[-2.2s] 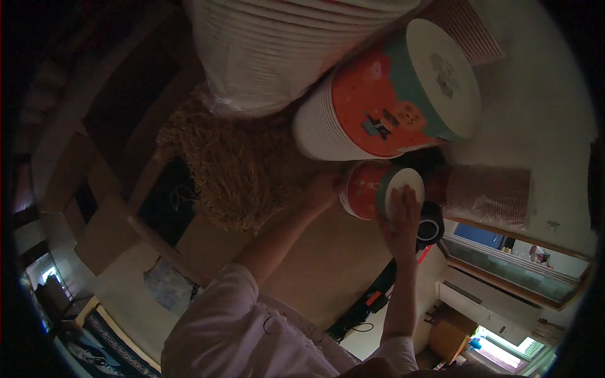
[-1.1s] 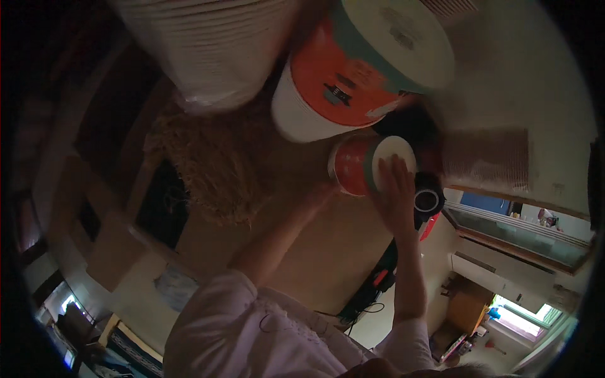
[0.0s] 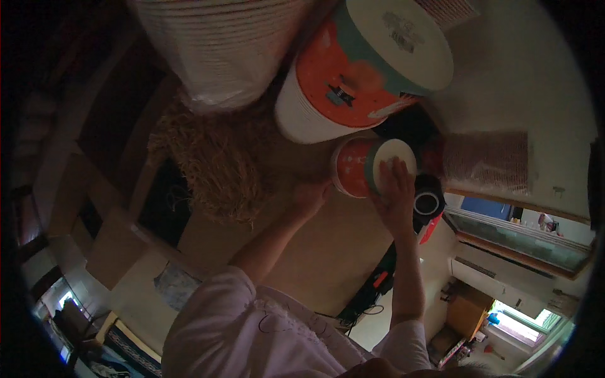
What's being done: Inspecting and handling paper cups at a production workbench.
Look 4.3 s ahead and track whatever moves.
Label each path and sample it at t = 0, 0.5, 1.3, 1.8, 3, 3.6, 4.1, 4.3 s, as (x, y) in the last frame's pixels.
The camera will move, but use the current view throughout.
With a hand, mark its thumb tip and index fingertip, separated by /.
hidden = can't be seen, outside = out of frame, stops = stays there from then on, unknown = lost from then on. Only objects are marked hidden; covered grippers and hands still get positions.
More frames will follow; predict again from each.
left hand: (328, 183)/(326, 180) (329, 167)/(327, 165) (334, 161)/(331, 161) (342, 149)/(341, 144) (328, 165)/(326, 164) (333, 163)/(328, 164) (335, 168)/(340, 170) (338, 170)/(339, 169)

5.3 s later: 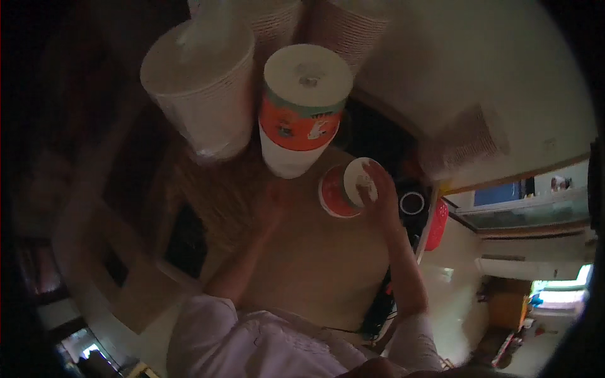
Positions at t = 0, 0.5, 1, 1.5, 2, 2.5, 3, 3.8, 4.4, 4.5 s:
orange and green paper bucket: (304, 99) (302, 97) (304, 91) (337, 44) (348, 48) (360, 22) (457, 173) (320, 287) (320, 276) (317, 276)
left hand: (284, 184)/(284, 180) (261, 127)/(259, 128) (264, 125)/(263, 128) (282, 107)/(281, 107) (271, 155)/(266, 147) (251, 245)/(248, 243) (231, 299)/(231, 298) (216, 310)/(216, 309) (260, 225)/(261, 218) (262, 220)/(262, 219)
right hand: (359, 189)/(366, 166) (336, 128)/(332, 129) (340, 120)/(335, 123) (362, 100)/(357, 95) (359, 97)/(370, 78) (378, 56)/(382, 42) (493, 180)/(501, 171) (341, 284)/(346, 275) (344, 277)/(347, 272) (343, 278)/(346, 273)

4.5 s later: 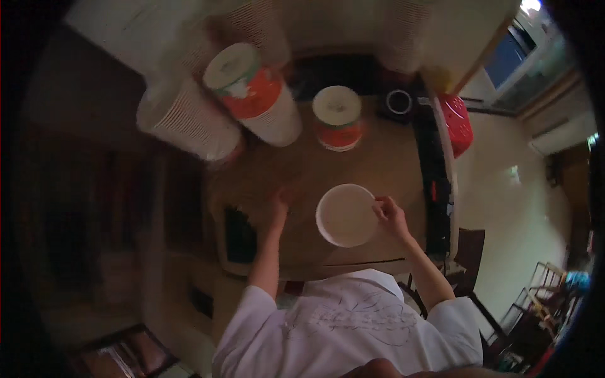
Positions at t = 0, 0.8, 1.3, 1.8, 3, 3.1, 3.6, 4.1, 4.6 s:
orange and green paper bucket: (348, 215) (339, 220) (338, 216) (347, 199) (352, 193) (352, 193) (352, 193) (341, 196) (332, 205)
piece of brown twine: hidden hidden hidden (254, 185) (364, 241) (364, 245) (375, 210) (373, 213) (360, 228)
left hand: (286, 194)/(286, 193) (263, 198)/(261, 195) (236, 176)/(237, 180) (249, 190)/(249, 192) (353, 251)/(353, 244) (352, 252)/(352, 246) (367, 206)/(367, 202) (364, 221)/(364, 207) (351, 232)/(350, 211)
right hand: (377, 208)/(378, 202) (375, 198)/(370, 196) (358, 204)/(359, 191) (371, 185)/(371, 177) (379, 228)/(377, 230) (382, 226)/(379, 230) (390, 217)/(387, 207) (382, 213)/(380, 209) (363, 222)/(364, 221)

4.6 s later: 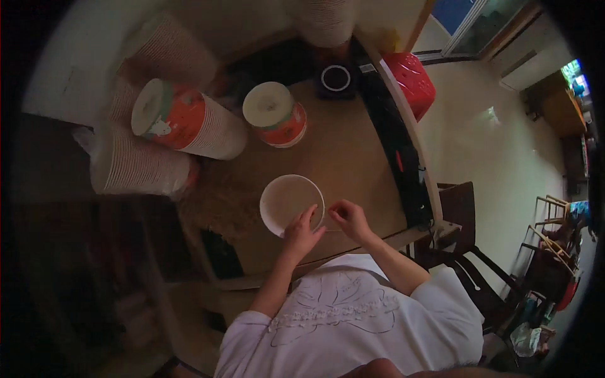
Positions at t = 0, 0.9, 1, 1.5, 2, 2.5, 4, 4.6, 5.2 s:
orange and green paper bucket: (292, 205) (285, 200) (284, 200) (283, 202) (281, 214) stops
piece of brown twine: (329, 219) (349, 213) (349, 212) (318, 213) (329, 228) (323, 217) (324, 219) (333, 208) (333, 214)
left hand: (321, 226)/(314, 206) (301, 214)/(299, 201) (302, 214)/(301, 201) (311, 207)/(310, 201) (317, 205)/(316, 204) (321, 205)/(320, 206) (325, 202)/(328, 206) (329, 209)/(327, 208) (331, 211)/(331, 211)
right hand: (331, 213)/(332, 211) (310, 210)/(312, 207) (311, 209)/(313, 206) (319, 206)/(318, 201) (336, 207)/(334, 200) (327, 207)/(322, 197) (328, 213)/(327, 211) (335, 204)/(336, 205) (336, 209)/(335, 209)

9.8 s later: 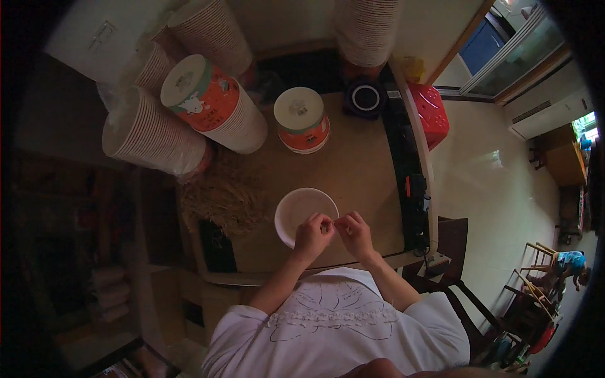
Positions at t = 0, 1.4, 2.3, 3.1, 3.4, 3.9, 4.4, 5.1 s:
orange and green paper bucket: (306, 218) (306, 218) (312, 220) (303, 217) (301, 217) (298, 212) (292, 213) (285, 208)
piece of brown twine: (334, 227) (337, 229) (347, 236) (337, 233) (328, 230) (322, 239) (324, 230) (320, 231)
left hand: (330, 226)/(328, 222) (333, 223)/(332, 223) (348, 249)/(344, 250) (338, 250)/(334, 247) (328, 232)/(326, 219) (315, 229)/(315, 220) (313, 227)/(316, 221) (306, 225)/(311, 217)
right hand: (338, 226)/(339, 224) (339, 229)/(340, 226) (346, 228)/(347, 224) (337, 224)/(334, 222) (332, 226)/(330, 225) (321, 225)/(322, 223) (326, 228)/(329, 228) (321, 227)/(324, 227)

